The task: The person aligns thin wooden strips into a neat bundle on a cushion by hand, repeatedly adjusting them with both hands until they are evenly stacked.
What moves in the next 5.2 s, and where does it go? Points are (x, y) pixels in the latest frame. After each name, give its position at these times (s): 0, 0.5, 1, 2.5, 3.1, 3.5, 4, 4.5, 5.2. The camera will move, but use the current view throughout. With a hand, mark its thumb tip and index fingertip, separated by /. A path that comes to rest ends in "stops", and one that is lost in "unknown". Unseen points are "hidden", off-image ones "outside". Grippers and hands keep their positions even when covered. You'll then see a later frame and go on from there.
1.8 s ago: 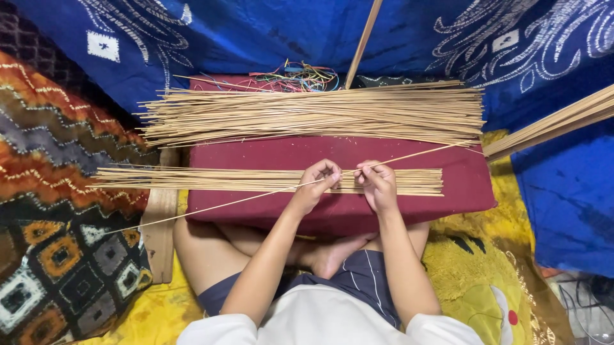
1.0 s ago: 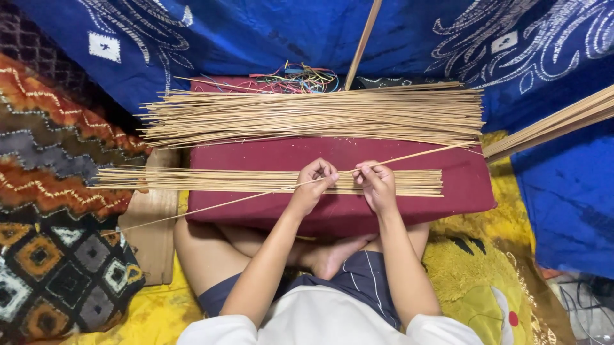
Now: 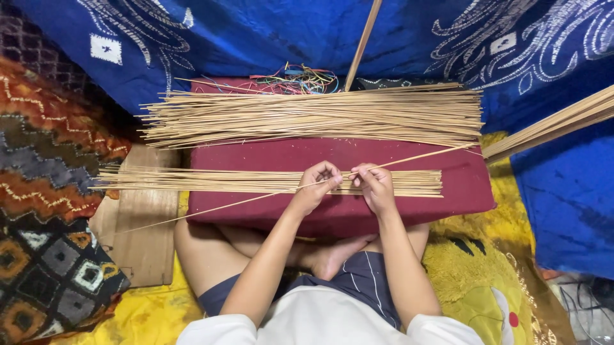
thin wooden strip: (296, 188) (296, 188) (296, 189) (297, 187) (295, 184) (295, 186) (297, 182) (303, 180) (315, 164)
left hand: (343, 178)/(337, 177) (341, 179)/(334, 179) (343, 179)/(339, 179) (341, 177)/(333, 177) (340, 176)/(335, 173) (341, 179)/(337, 173) (340, 177)/(344, 172) (340, 176)/(337, 174) (312, 163)/(321, 161)
right hand: (362, 169)/(353, 169) (361, 170)/(353, 170) (361, 170)/(352, 171) (371, 163)/(362, 165) (373, 162)/(363, 163) (372, 163)/(362, 164) (362, 168)/(353, 170) (357, 174)/(356, 173) (374, 164)/(368, 160)

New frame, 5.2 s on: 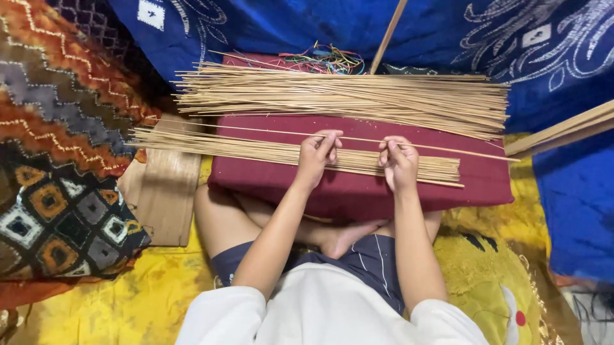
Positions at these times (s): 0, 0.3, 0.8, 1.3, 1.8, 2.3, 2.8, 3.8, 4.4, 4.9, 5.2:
thin wooden strip: (334, 136) (340, 143) (327, 147) (318, 146) (318, 135) (320, 136) stops
left hand: (332, 133)/(340, 133) (319, 139)/(328, 138) (322, 141)/(330, 141) (326, 140)/(332, 140) (325, 132)/(332, 132) (325, 133)/(332, 134) (330, 137)/(337, 138) stops
right hand: (393, 142)/(388, 138) (400, 144)/(392, 142) (382, 148)/(377, 147) (375, 150)/(370, 149) (373, 142)/(368, 139) (367, 145)/(364, 142) (367, 146)/(362, 145) (368, 151)/(377, 153) stops

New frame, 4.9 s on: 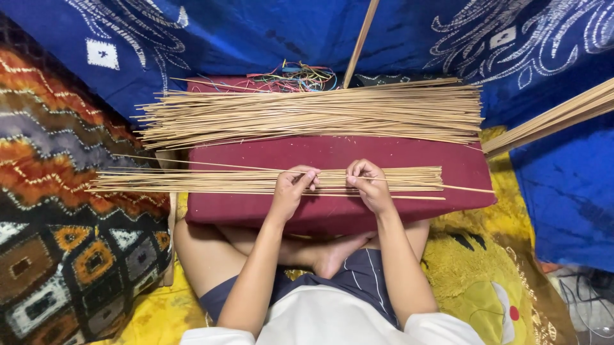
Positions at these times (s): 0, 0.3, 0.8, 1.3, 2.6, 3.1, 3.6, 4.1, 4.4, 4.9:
thin wooden strip: (303, 172) (303, 172) (303, 172) (303, 172) (304, 172) (283, 175) (278, 168) (261, 175) (273, 175) (267, 176)
left hand: (313, 172)/(320, 171) (314, 172)/(320, 171) (313, 172)/(320, 171) (314, 172)/(320, 171) (306, 169)/(315, 168) (308, 173)/(315, 169) (299, 166)/(307, 164) (320, 170)/(328, 168) (315, 167)/(323, 163) (319, 169)/(325, 163)
right hand: (349, 179)/(359, 178) (348, 178)/(358, 178) (348, 178)/(359, 178) (349, 179)/(361, 177) (351, 178)/(364, 178) (376, 160)/(359, 164) (373, 162)/(363, 159) (357, 166)/(348, 165) (366, 153)/(358, 154) (351, 159)/(341, 159)

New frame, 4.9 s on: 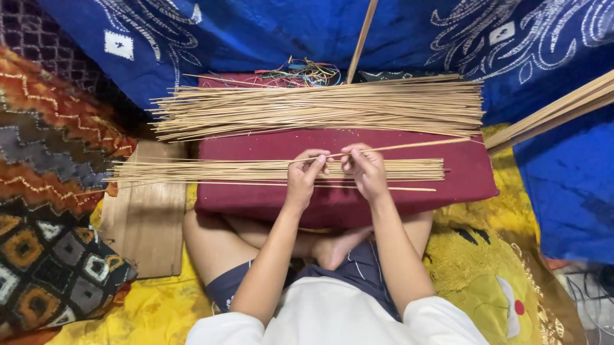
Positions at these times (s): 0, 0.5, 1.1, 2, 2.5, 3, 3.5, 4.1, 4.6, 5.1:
thin wooden strip: (272, 164) (261, 169) (283, 169) (284, 167) (258, 173) (282, 170) (246, 175) (252, 173) (253, 171) (291, 167)
left hand: (323, 157)/(329, 152) (314, 162)/(322, 162) (322, 165)/(330, 164) (297, 162)/(300, 163) (315, 165)/(322, 167) (300, 167)/(309, 168) (323, 169)/(329, 170) (321, 169)/(327, 168) (321, 170)/(328, 169) (289, 165)/(297, 162)
right hand: (355, 149)/(345, 149) (380, 159)/(372, 157) (376, 161)/(367, 160) (396, 165)/(388, 163) (372, 168)/(366, 169) (398, 166)/(390, 167) (371, 169)/(364, 171) (377, 169)/(369, 171) (379, 168)/(372, 168) (411, 167)/(404, 163)

